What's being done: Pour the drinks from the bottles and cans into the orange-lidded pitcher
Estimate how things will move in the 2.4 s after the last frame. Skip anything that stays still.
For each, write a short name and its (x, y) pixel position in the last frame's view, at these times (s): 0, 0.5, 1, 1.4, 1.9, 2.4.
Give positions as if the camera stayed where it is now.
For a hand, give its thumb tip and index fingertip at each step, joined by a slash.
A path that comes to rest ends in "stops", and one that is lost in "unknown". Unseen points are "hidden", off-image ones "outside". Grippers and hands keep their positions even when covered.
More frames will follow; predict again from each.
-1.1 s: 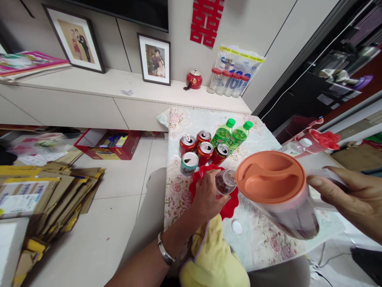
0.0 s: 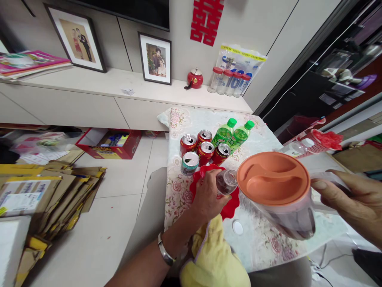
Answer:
orange-lidded pitcher: (279, 195) (285, 190) (290, 186) (278, 187) stops

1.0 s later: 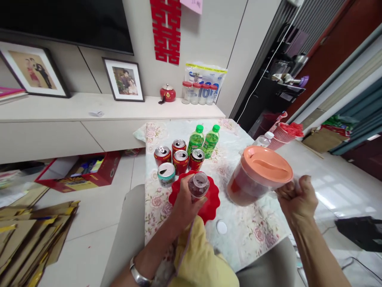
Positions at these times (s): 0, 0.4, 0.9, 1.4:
orange-lidded pitcher: (257, 175) (250, 179) stops
right hand: (300, 172)/(287, 176) (287, 176)/(277, 179) (290, 184)/(282, 182) (218, 227)/(221, 215)

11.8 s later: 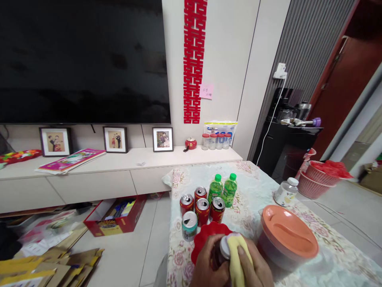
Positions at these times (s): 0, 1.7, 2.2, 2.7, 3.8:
white bottle cap: (226, 246) (223, 241) (218, 240) (224, 241) (224, 244)
yellow cloth: (238, 259) (237, 269) (228, 258) (237, 273) (240, 273)
left hand: (231, 266)/(227, 239) (220, 265)/(214, 230) (238, 276)/(227, 244) (226, 283)/(218, 248) (234, 275)/(221, 237)
right hand: (238, 249)/(232, 242) (225, 228)/(223, 235) (225, 237)/(220, 237) (221, 233)/(219, 240) (221, 222)/(220, 231)

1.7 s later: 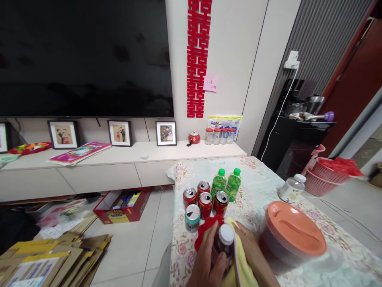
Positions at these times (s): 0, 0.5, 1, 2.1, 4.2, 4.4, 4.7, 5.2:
clear plastic bottle of dark drink: (223, 251) (218, 248) (223, 250) (223, 251) (220, 234) (216, 235) (221, 233) (221, 231)
white bottle cap: (226, 234) (221, 233) (227, 234) (226, 237) (213, 207) (208, 209) (218, 206) (223, 201)
yellow cloth: (240, 261) (232, 251) (239, 265) (243, 265) (242, 278) (237, 276) (244, 275) (234, 275)
left hand: (223, 257)/(217, 223) (241, 268)/(230, 237) (228, 274)/(220, 240) (237, 267)/(224, 230) (232, 252)/(222, 226) (236, 256)/(227, 232) (239, 269)/(226, 242) (229, 254)/(221, 229)
right hand: (228, 222)/(226, 228) (229, 231)/(223, 230) (224, 227)/(221, 233) (225, 216)/(223, 224) (243, 242)/(227, 232) (241, 248)/(229, 236) (242, 238)/(234, 235) (238, 245)/(228, 238)

